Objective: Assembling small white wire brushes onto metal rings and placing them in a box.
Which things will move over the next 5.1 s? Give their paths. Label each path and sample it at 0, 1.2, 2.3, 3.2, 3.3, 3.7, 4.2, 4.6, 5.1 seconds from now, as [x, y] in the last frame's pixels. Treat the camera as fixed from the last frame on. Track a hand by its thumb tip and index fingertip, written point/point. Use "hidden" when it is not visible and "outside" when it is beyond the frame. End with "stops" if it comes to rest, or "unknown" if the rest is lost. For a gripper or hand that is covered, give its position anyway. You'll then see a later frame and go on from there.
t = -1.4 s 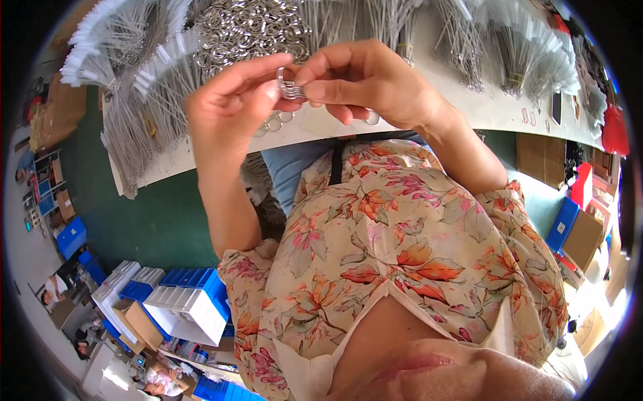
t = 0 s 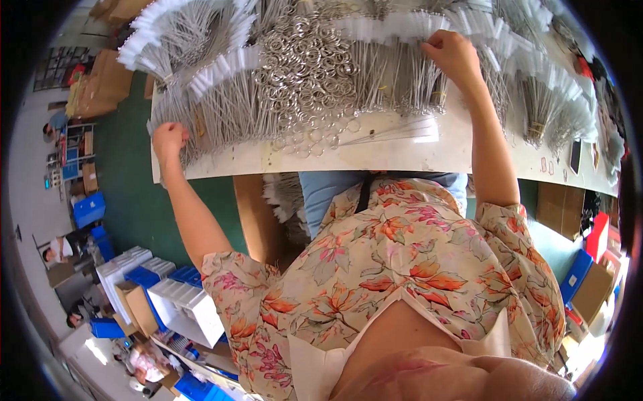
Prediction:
bunch of white wire brushes: hidden hidden [320, 135] [430, 179] [433, 193] [522, 163] [408, 145] [395, 162] [376, 138]
metal ring: hidden hidden hidden hidden [340, 135] [337, 136] [341, 137] [359, 131] [376, 108]
left hand: [178, 122]/[182, 126] [193, 111]/[190, 101] [376, 75]/[371, 63] [399, 175]/[388, 158] [413, 194]/[402, 178] [335, 143]/[324, 141] [327, 134]/[334, 121] [345, 135]/[354, 117] [356, 122]/[357, 94]
right hand: [424, 45]/[434, 45] [584, 103]/[582, 101] [415, 61]/[399, 49] [395, 163]/[397, 178] [410, 180]/[412, 194] [476, 143]/[475, 145] [362, 153]/[359, 147] [377, 148]/[370, 157] [382, 108]/[376, 113]

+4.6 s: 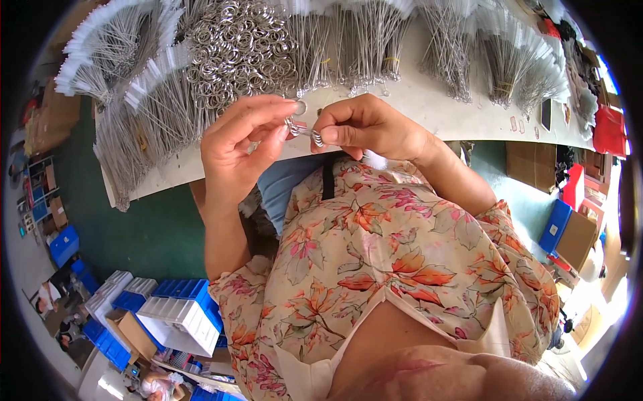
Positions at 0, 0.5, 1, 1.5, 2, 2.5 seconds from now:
bunch of white wire brushes: [347, 148] [315, 130] [317, 132] [278, 153] [197, 218] [238, 222]
metal ring: [291, 126] [304, 97] [299, 107] [248, 145] [158, 223] hidden
left hand: [282, 128]/[290, 105] [290, 112]/[284, 80] [279, 97]/[284, 79] [235, 124]/[242, 98] [142, 204]/[154, 183] [257, 196]/[257, 192]
right hand: [322, 136]/[317, 147] [315, 93]/[311, 99] [318, 111]/[310, 107] [289, 127]/[278, 126] [219, 177]/[210, 164] [297, 144]/[296, 142]

